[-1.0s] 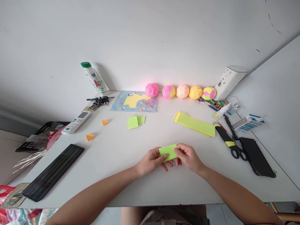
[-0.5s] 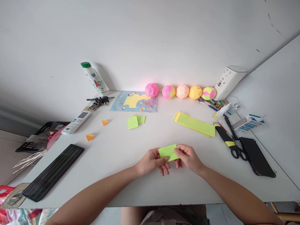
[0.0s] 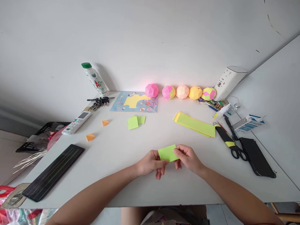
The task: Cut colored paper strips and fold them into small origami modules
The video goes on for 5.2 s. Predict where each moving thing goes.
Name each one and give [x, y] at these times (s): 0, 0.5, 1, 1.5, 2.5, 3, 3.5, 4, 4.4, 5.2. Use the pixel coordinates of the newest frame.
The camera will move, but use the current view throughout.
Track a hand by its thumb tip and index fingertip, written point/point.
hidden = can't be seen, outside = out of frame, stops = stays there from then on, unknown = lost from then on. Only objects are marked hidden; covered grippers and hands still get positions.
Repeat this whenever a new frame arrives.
small folded green paper: [168, 154] [169, 153] [168, 151] [169, 153] [171, 151] [169, 156] [169, 169] [168, 164] [170, 165] [126, 119]
left hand: [170, 163]/[165, 170] [170, 162]/[168, 167] [169, 159]/[167, 167] [171, 159]/[167, 167] [169, 159]/[167, 160] [166, 153]/[163, 155] [168, 163]/[165, 166] [165, 157]/[161, 160] [167, 157]/[163, 157] [138, 129]/[136, 124]
right hand: [174, 150]/[176, 157] [175, 149]/[176, 157] [171, 157]/[170, 149] [173, 161]/[171, 147] [172, 155]/[173, 148] [171, 158]/[171, 153] [172, 164]/[173, 167] [175, 155]/[174, 155] [172, 157]/[173, 161] [194, 130]/[190, 129]

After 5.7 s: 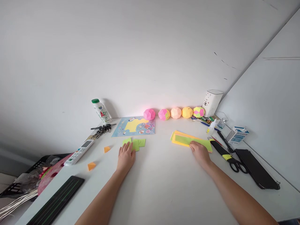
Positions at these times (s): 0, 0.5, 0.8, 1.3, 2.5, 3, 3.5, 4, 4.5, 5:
green paper strip: [193, 142] [196, 142] [172, 153] [174, 173] [167, 170] [166, 179] [166, 181] stops
left hand: [133, 149]/[133, 144] [160, 176]/[164, 161] [152, 159]/[168, 164] [157, 177]/[174, 186] [164, 175]/[170, 179] [166, 174]/[172, 175] [166, 174]/[168, 180] stops
right hand: [193, 146]/[189, 150] [192, 143]/[190, 147] [181, 162]/[181, 168] [179, 164]/[178, 167] [173, 168]/[173, 169] [171, 172]/[172, 174] [171, 174]/[174, 179] stops

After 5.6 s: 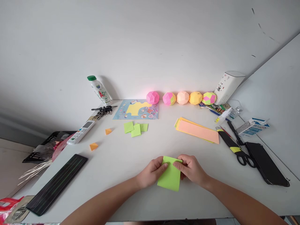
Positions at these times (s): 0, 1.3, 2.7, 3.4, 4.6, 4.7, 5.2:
green paper strip: [170, 174] [169, 170] [169, 171] [170, 184] [170, 184] [170, 182] [171, 178]
left hand: [169, 163]/[169, 168] [166, 161]/[171, 164] [167, 162]/[173, 165] [172, 171]/[173, 177] [173, 172]/[172, 177] [172, 171]/[171, 177] [170, 169]/[167, 175]
right hand: [174, 164]/[179, 168] [177, 160]/[180, 167] [178, 159]/[176, 165] [172, 166]/[173, 171] stops

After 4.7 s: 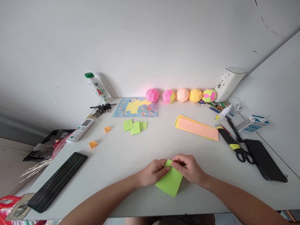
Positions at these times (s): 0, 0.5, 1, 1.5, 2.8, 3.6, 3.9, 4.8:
green paper strip: [170, 179] [170, 175] [170, 175] [171, 175] [176, 171] [179, 162] [176, 162] [177, 163]
left hand: [172, 168]/[171, 173] [170, 166]/[167, 172] [169, 167]/[168, 173] [168, 167]/[168, 172] [171, 164]/[170, 173] [167, 159]/[166, 166] [172, 165]/[174, 174] [164, 158]/[171, 173]
right hand: [172, 164]/[173, 167] [173, 164]/[173, 166] [174, 165]/[173, 166] [174, 165]/[178, 170] [182, 153]/[181, 159] [190, 146]/[189, 151] [188, 150]/[187, 154] [190, 147]/[188, 151]

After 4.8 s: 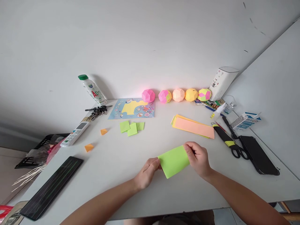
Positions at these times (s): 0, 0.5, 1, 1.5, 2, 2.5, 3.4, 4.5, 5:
green paper strip: [174, 162] [175, 160] [175, 159] [170, 149] [173, 185] [172, 187] [168, 186] [163, 164] [166, 165]
left hand: [161, 157]/[168, 172] [170, 170]/[166, 174] [171, 172]/[168, 180] [159, 152]/[162, 158] [166, 168]/[161, 175] [165, 171]/[161, 177] [167, 167]/[165, 171] [161, 155]/[172, 156] [164, 161]/[172, 156]
right hand: [186, 145]/[185, 150] [187, 145]/[186, 149] [187, 144]/[186, 148] [185, 146]/[186, 151] [172, 164]/[171, 163] [172, 168]/[173, 170] [170, 165]/[171, 170] [170, 177]/[167, 180] [172, 161]/[170, 164]

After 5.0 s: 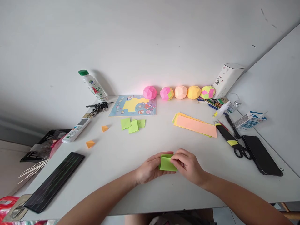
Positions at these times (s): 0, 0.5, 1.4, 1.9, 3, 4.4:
green paper strip: [167, 164] [169, 166] [170, 167] [170, 166] [172, 170] [174, 164]
left hand: [166, 159]/[174, 154] [166, 170]/[177, 159] [167, 172]/[179, 159] [166, 166]/[176, 159] [170, 161]/[171, 169] [171, 162]/[167, 167]
right hand: [174, 159]/[171, 162] [172, 159]/[171, 159] [172, 160]/[173, 164] [173, 159]/[174, 165] [171, 160]/[171, 164] [177, 153]/[178, 158]

